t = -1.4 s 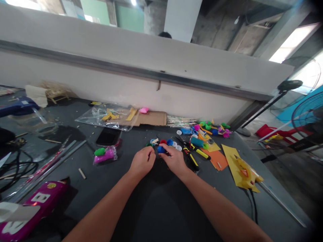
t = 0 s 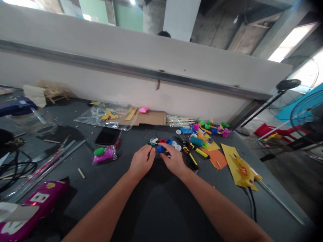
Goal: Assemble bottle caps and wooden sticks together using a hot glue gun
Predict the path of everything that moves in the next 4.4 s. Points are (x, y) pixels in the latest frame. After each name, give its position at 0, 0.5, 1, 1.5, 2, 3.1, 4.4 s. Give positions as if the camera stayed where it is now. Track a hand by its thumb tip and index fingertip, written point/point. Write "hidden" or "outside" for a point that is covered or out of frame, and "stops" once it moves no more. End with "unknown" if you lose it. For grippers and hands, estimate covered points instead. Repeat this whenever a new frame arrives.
left hand: (153, 150)/(153, 156) (157, 153)/(159, 152) (156, 151)/(158, 154) (157, 153)/(158, 157) (157, 153)/(158, 155) (159, 153)/(158, 158) (159, 149)/(157, 152)

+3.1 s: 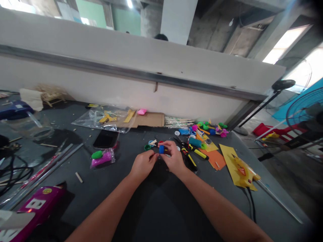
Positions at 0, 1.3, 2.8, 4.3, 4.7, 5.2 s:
blue bottle cap: (160, 150) (158, 152) hidden (153, 150) stops
blue bottle cap: (163, 149) (161, 151) (175, 135) stops
left hand: (157, 155)/(156, 160) (157, 152)/(156, 154) (156, 156)/(158, 152) (154, 148)/(156, 147) (159, 154)/(157, 147) (156, 150)/(155, 147)
right hand: (161, 154)/(162, 144) (161, 155)/(158, 147) (203, 139)/(200, 141) (159, 154)/(155, 154) (160, 150)/(158, 150) (159, 148)/(157, 149)

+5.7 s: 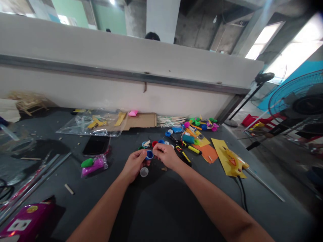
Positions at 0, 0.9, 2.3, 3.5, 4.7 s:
blue bottle cap: (149, 155) (137, 176) (146, 155) (147, 149) (145, 147)
yellow hot glue gun: (234, 161) (234, 161) hidden (176, 148) (168, 155)
left hand: (148, 151)/(151, 155) (147, 167)/(143, 179) (145, 151)/(146, 150) (144, 149)/(146, 147) (142, 148)/(144, 143)
right hand: (153, 152)/(155, 156) (167, 156)/(165, 152) unknown

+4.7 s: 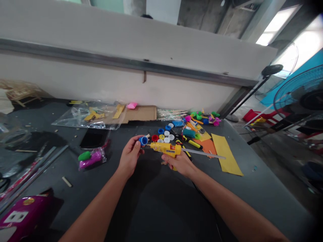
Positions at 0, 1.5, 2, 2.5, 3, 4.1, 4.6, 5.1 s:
left hand: (141, 142)/(143, 137) (141, 141)/(145, 138) (142, 142)/(146, 140) (143, 142)/(148, 142) (145, 143)/(148, 143) (143, 141)/(145, 140) stops

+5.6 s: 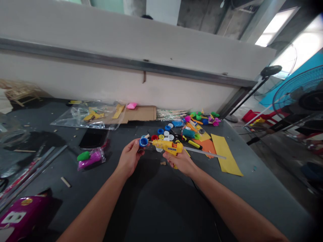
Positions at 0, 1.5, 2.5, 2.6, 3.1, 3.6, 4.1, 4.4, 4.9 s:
blue bottle cap: (168, 128) (168, 128) (168, 128) (168, 128) (168, 128) (166, 128) (158, 130) (150, 138) (147, 141)
yellow hot glue gun: (170, 147) (184, 134) (234, 159) (233, 158) (229, 158) stops
right hand: (163, 154)/(167, 158) (189, 139)/(179, 136) (233, 160)/(235, 168) (233, 160)/(235, 168) (180, 130)/(176, 129) (170, 129)/(163, 128) (156, 131)/(159, 128) (150, 142)/(149, 132) (148, 145)/(146, 137)

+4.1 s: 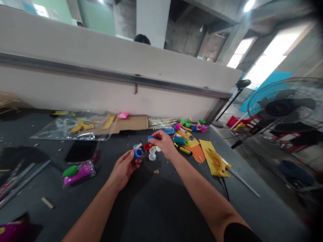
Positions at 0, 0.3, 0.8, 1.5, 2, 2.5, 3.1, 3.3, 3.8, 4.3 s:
blue bottle cap: (150, 138) (143, 147) (139, 150) (139, 152) (138, 153) (138, 154) (139, 152) (136, 153) (138, 150) (139, 151)
right hand: (149, 140)/(152, 137) (143, 151)/(142, 141) (141, 154)/(139, 146) (141, 155)/(138, 148) (141, 156)/(139, 150) (141, 157)/(139, 151) (141, 155)/(137, 150) (141, 156)/(135, 150) (141, 155)/(137, 145) (141, 156)/(138, 147)

